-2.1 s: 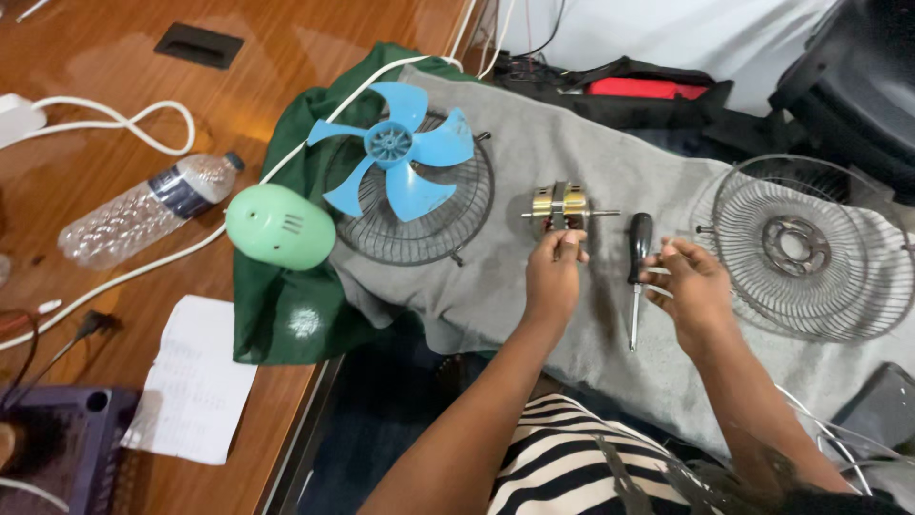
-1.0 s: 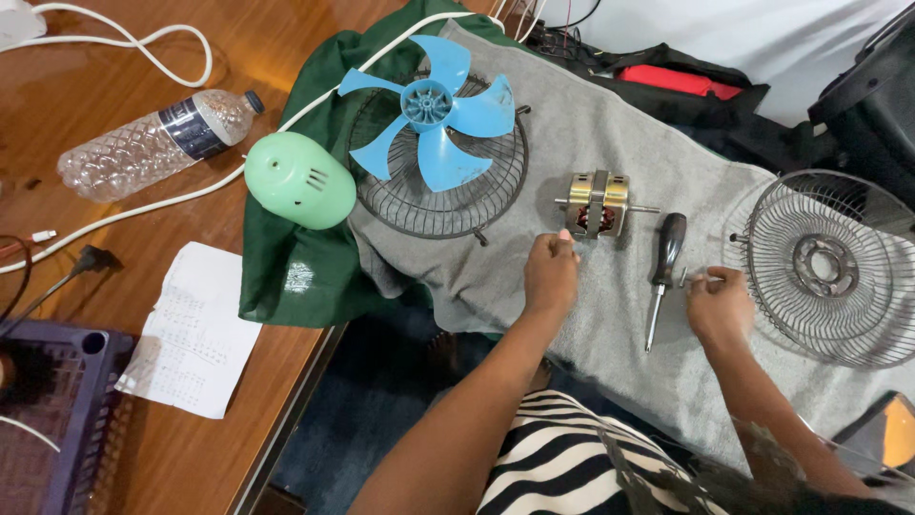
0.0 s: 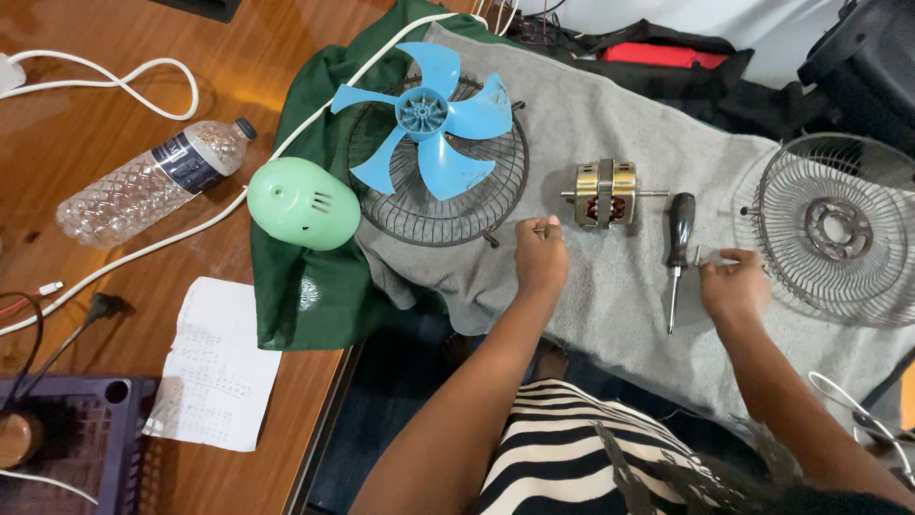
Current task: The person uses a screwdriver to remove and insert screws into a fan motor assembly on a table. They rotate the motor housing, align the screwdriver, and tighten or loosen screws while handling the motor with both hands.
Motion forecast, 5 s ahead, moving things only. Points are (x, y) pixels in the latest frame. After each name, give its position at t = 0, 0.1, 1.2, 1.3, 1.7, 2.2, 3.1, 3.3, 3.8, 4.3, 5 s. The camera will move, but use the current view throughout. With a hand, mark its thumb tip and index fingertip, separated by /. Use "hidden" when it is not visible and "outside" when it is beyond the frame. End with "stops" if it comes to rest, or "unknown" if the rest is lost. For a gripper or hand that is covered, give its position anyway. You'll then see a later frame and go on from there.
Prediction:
brass-colored fan motor: (605, 193) (605, 193) (620, 158) (618, 155) (617, 155) (623, 162) (630, 161) (629, 163) (626, 163) (623, 166) (618, 166)
black-handled screwdriver: (678, 255) (678, 255) (678, 255) (678, 255) (678, 255) (678, 255) (678, 255) (676, 225) (695, 192) (702, 161) (690, 157)
small metal screw: (703, 262) (700, 266) (703, 214) (705, 206) (641, 155) (641, 151) hidden hidden hidden hidden hidden
left hand: (553, 221)/(544, 226) (557, 222)/(545, 225) (644, 170)/(591, 142) (642, 165)/(589, 141) (628, 157)/(600, 151) (636, 157)/(608, 149) (632, 158)/(631, 144) (629, 157)/(632, 144) (628, 160)/(618, 132) (589, 186)/(583, 180) (601, 194)/(596, 196)
right hand: (704, 263)/(727, 254) (702, 265)/(725, 256) (685, 206)/(693, 194) (684, 196)/(692, 185) (641, 154)/(655, 139) (645, 151)/(651, 145) (667, 174)/(687, 151) (684, 176)/(710, 147) (727, 146)/(745, 116) (731, 142)/(768, 105) (725, 151)/(789, 119)

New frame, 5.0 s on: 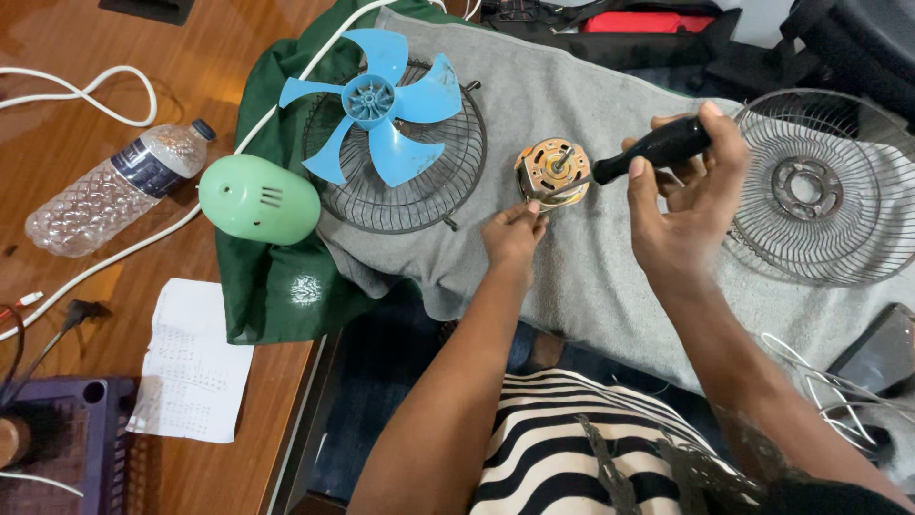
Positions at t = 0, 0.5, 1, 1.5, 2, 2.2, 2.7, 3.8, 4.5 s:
black-handled screwdriver: (629, 160) (574, 158) (536, 136) (524, 150) (528, 160) (534, 159) (537, 148) (553, 136) (554, 147)
left hand: (536, 207)/(532, 209) (530, 207)/(528, 208) (524, 206)/(525, 206) (521, 209)/(526, 210) (518, 214)/(526, 213) (518, 213)/(526, 212) stops
right hand: (637, 167)/(705, 125) (578, 168)/(620, 114) (557, 141)/(563, 109) (539, 150)/(537, 109) (536, 166)/(534, 126) (530, 169)/(536, 127) (538, 161)/(537, 117) (534, 170)/(544, 124) (554, 157)/(551, 119)

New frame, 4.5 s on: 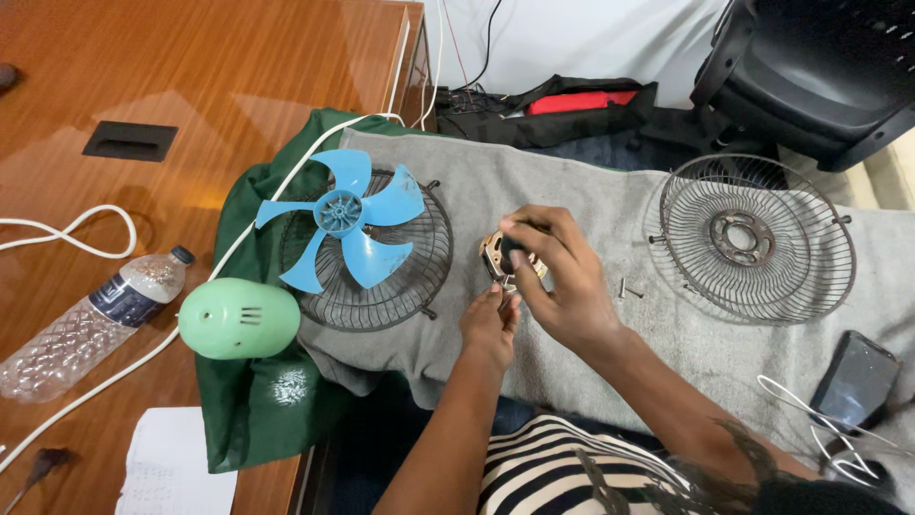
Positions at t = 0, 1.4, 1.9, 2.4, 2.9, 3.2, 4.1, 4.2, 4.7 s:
black-handled screwdriver: (512, 255) (512, 251) (512, 262) (514, 263) (514, 265) (508, 268) (505, 266) (510, 263) (563, 244)
right hand: (515, 254)/(506, 226) (504, 257)/(501, 234) (504, 266)/(506, 238) (505, 269)/(507, 245) (513, 269)/(506, 240) (501, 276)/(501, 245) (507, 258)/(501, 231) (520, 247)/(506, 219) (584, 203)/(589, 175)

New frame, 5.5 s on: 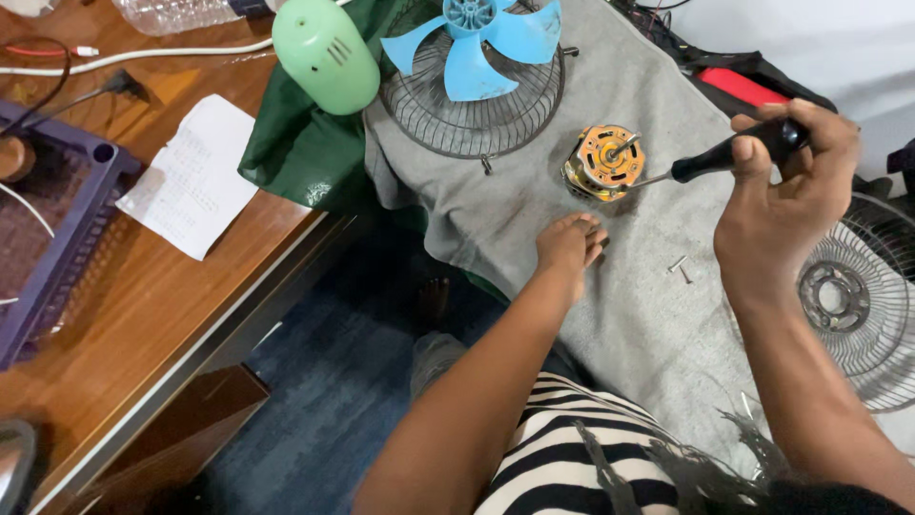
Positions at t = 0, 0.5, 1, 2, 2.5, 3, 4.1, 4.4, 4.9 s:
brass-colored fan motor: (603, 163) (603, 163) (603, 163) (600, 158) (598, 159) (597, 157) (592, 151) stops
black-handled screwdriver: (711, 162) (681, 158) (673, 166) (670, 161) (673, 156) (674, 135) (655, 107) (634, 91) (622, 85)
left hand: (587, 220)/(590, 218) (606, 199)/(612, 196) (603, 196)/(609, 195) (619, 188)/(613, 193) (605, 205)/(606, 194) (601, 182)/(605, 183) (587, 173)/(596, 175) (572, 165)/(580, 168) (562, 186)/(565, 183)
right hand: (745, 146)/(787, 121) (706, 136)/(741, 120) (695, 151)/(731, 132) (685, 148)/(724, 114) (690, 141)/(721, 107) (699, 131)/(720, 92) (693, 94)/(715, 49) (670, 76)/(687, 41) (650, 61)/(665, 21)

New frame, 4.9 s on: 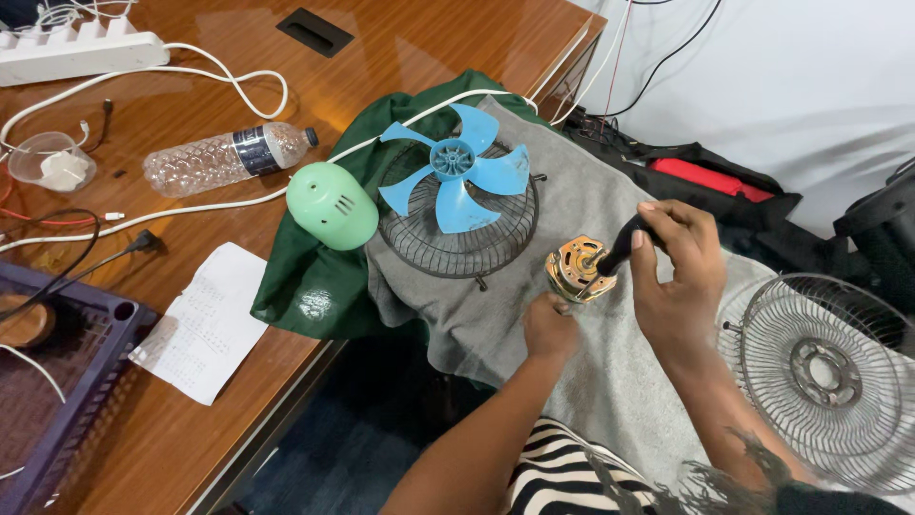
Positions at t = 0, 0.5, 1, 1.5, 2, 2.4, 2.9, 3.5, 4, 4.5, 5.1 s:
black-handled screwdriver: (616, 255) (611, 254) (605, 255) (598, 251) (598, 247) (594, 244) (587, 251) (589, 252) stops
left hand: (563, 310)/(565, 307) (574, 310)/(559, 302) (567, 306)/(558, 303) (563, 307)/(555, 302) (561, 305)/(555, 296) stops
right hand: (636, 234)/(643, 208) (617, 239)/(636, 207) (624, 237)/(637, 208) (608, 238)/(619, 209) (610, 238)/(617, 214) (609, 234)/(613, 203) (590, 249)/(601, 219) (596, 248)/(605, 223) (591, 250)/(602, 220) (606, 240)/(616, 207) (607, 245)/(612, 217)

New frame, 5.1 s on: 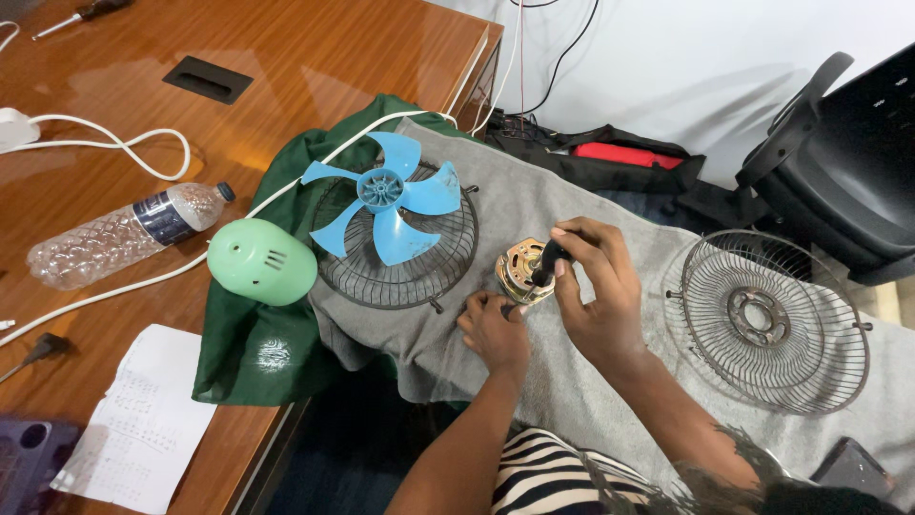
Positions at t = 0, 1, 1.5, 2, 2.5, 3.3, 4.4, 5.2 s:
black-handled screwdriver: (545, 267) (540, 263) (546, 260) (547, 262) (546, 262) (545, 262) (535, 266) (510, 266)
left hand: (522, 313)/(512, 307) (526, 311)/(509, 303) (529, 311)/(511, 304) (521, 311)/(508, 300) (523, 310)/(512, 302) (524, 311)/(510, 300) (512, 303)/(498, 294) (507, 307)/(495, 302)
right hand: (555, 261)/(555, 235) (537, 265)/(546, 235) (551, 253)/(554, 228) (552, 256)/(561, 229) (545, 257)/(550, 230) (544, 266)/(543, 232) (552, 258)/(556, 230) (527, 256)/(528, 232)

